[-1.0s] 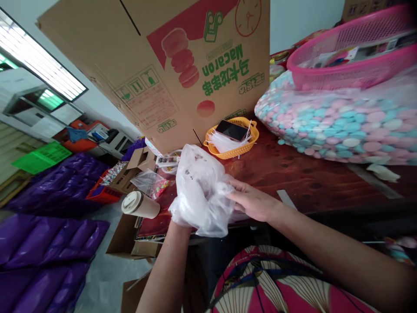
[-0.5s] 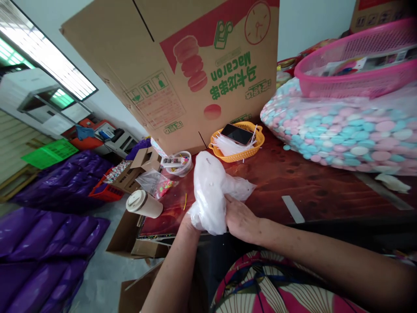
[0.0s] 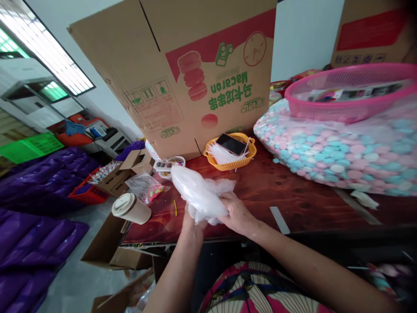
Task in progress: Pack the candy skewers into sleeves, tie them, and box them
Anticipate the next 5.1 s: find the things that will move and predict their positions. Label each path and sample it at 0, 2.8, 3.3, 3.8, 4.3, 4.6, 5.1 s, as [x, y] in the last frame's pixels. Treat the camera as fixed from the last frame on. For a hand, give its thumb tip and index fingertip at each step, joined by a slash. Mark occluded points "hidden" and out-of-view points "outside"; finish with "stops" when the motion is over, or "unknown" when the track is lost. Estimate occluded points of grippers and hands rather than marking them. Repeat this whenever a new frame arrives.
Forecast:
crumpled white plastic bag: [201, 194] outside outside outside hidden hidden hidden
left hand: [201, 192]/[204, 195] outside outside outside [211, 191]/[206, 184] [194, 197]/[192, 194] unknown

